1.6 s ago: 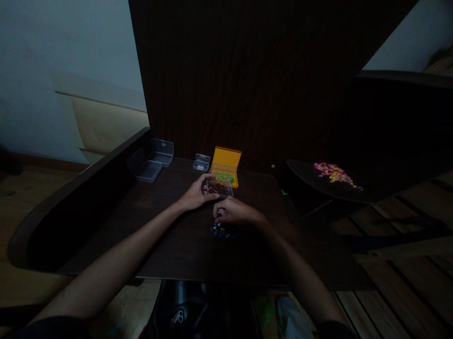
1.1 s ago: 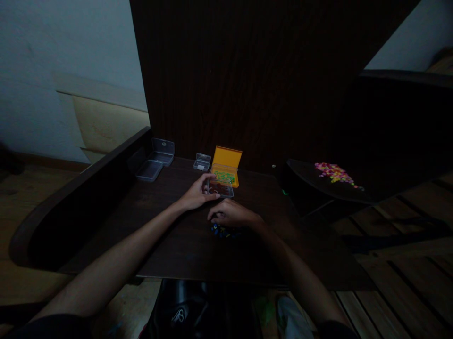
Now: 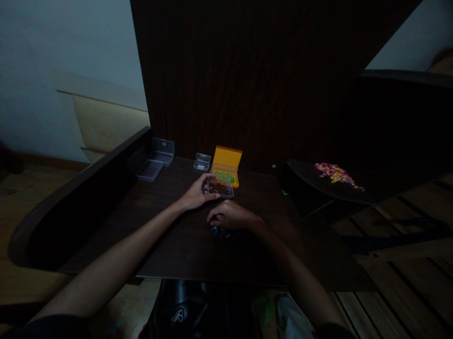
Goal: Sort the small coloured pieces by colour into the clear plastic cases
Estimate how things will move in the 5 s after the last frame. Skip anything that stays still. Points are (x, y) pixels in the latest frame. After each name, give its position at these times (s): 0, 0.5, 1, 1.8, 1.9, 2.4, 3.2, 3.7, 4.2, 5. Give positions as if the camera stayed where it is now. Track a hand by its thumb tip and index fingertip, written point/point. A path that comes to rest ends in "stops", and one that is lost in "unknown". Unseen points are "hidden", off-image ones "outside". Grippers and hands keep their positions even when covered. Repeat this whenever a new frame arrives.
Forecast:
right hand: (214, 224)/(208, 223) (214, 219)/(210, 220) (219, 215)/(215, 216) (220, 213)/(216, 215) (220, 214)/(217, 214) (233, 190)/(230, 191) (228, 191)/(226, 190) (233, 197)/(227, 195) (221, 219)/(216, 219) (217, 220)/(210, 218)

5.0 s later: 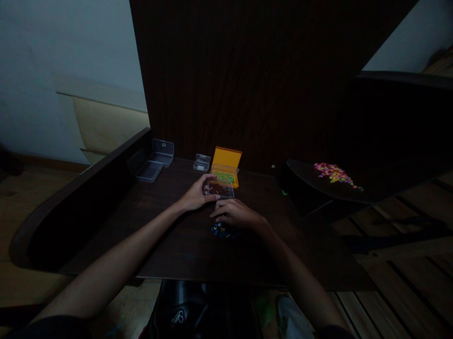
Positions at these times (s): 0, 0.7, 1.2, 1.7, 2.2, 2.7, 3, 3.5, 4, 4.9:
right hand: (217, 221)/(210, 219) (218, 220)/(214, 221) (218, 221)/(213, 221) (217, 220)/(212, 222) (220, 217)/(214, 219) (223, 207)/(218, 208) (229, 191)/(224, 190) (229, 190)/(224, 189) (231, 188)/(227, 188) (236, 188)/(230, 189)

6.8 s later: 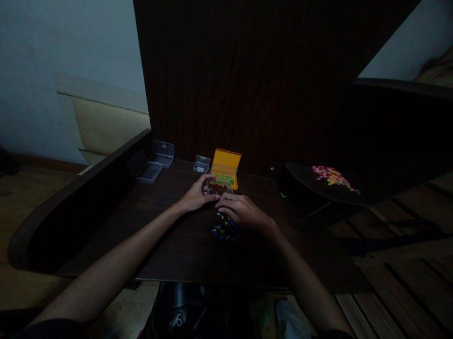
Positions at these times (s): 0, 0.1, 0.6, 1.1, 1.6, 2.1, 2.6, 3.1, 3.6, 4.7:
right hand: (221, 210)/(215, 210) (227, 201)/(221, 200) (230, 193)/(227, 192) (228, 192)/(226, 191) (230, 192)/(223, 188) (234, 192)/(227, 188) (228, 199)/(222, 197) (214, 224)/(210, 228) (231, 193)/(228, 194) (226, 190)/(224, 190)

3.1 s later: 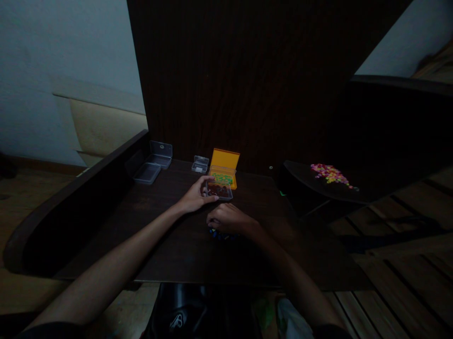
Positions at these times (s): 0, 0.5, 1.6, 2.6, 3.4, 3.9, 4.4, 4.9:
clear rectangular plastic case: (218, 191) (219, 191) (220, 192) (219, 191) (224, 193) stops
left hand: (219, 199)/(215, 180) (220, 200)/(216, 180) (221, 200)/(217, 181) (220, 200)/(217, 180) (220, 204)/(218, 184) (224, 210)/(217, 188) (223, 208)/(216, 176) (221, 205)/(218, 185)
right hand: (213, 224)/(210, 228) (230, 193)/(227, 194) (225, 190)/(223, 189) (230, 192)/(223, 190) (236, 207)/(240, 178) (235, 214)/(243, 179) (234, 212)/(241, 181) (235, 207)/(236, 188)

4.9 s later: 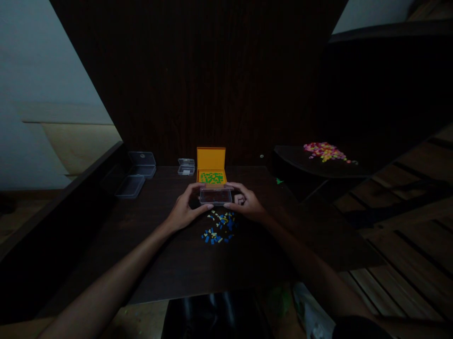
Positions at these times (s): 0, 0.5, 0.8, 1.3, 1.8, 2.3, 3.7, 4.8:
clear rectangular plastic case: (215, 195) (215, 194) (217, 194) (220, 195) (219, 195) (220, 195) (180, 181) (181, 182)
left hand: (210, 207)/(205, 187) (210, 204)/(203, 193) (212, 205)/(205, 193) (215, 209)/(209, 195) (215, 209)/(210, 196) (216, 209)/(209, 196) (179, 188)/(172, 179) (179, 173)/(182, 175)
right hand: (226, 206)/(225, 185) (229, 195)/(230, 177) (222, 193)/(225, 186) (219, 198)/(224, 191) (220, 198)/(224, 192) (219, 199)/(224, 191) (237, 185)/(234, 187) (240, 184)/(237, 186)

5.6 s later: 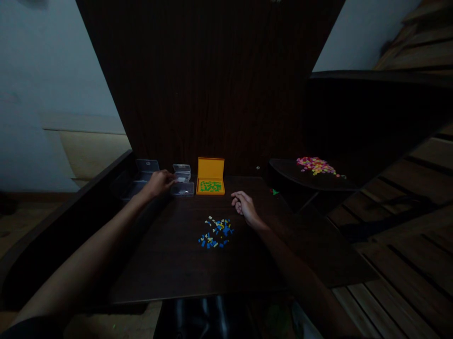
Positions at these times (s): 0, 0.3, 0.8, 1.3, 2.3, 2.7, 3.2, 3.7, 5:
clear rectangular plastic case: (183, 189) (183, 189) (183, 184) (184, 178) stops
small clear case with white label: (181, 173) (180, 180) (184, 177) (185, 172) (214, 193) (220, 203) (219, 205) (209, 195) (212, 199)
left hand: (178, 181)/(177, 182) (179, 194)/(177, 193) (183, 189)/(180, 186) (184, 182)/(182, 180) (209, 201)/(209, 201) (216, 214)/(218, 202) (215, 217)/(212, 190) (211, 208)/(199, 181) (213, 212)/(204, 185)
right hand: (235, 193)/(233, 196) (235, 194)/(232, 197) (234, 195)/(232, 197) (234, 195)/(231, 198) (227, 198)/(227, 189) (228, 197)/(226, 200) (226, 199)/(223, 205) (228, 218)/(229, 218) (232, 228)/(231, 226)

